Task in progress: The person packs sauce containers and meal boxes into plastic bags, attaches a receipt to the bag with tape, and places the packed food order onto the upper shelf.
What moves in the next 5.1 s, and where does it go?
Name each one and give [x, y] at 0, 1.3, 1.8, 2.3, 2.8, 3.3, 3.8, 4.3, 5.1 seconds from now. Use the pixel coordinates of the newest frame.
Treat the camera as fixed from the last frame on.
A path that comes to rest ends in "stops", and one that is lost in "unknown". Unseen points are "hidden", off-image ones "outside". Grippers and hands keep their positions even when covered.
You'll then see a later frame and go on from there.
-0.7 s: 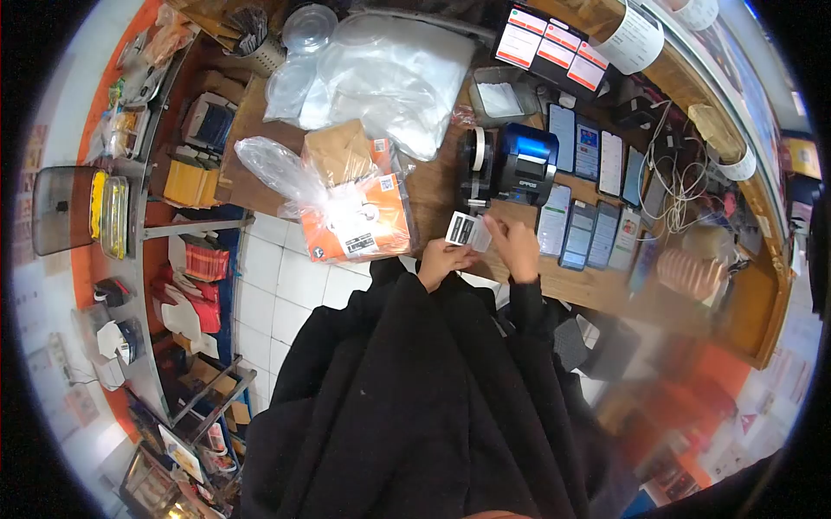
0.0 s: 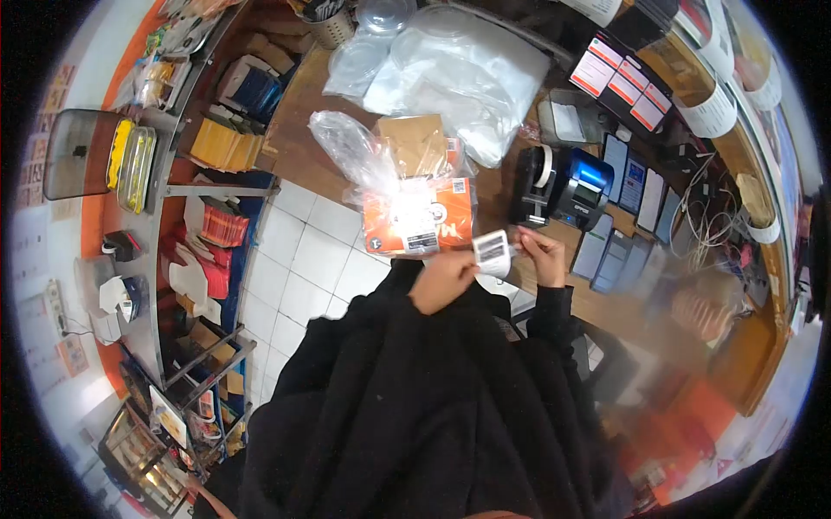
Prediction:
clear plastic bag of orange meal boxes: [414, 192] [805, 270] hidden [785, 111] stops
white paper receipt: [492, 252] [763, 329] [804, 175] [801, 164] stops

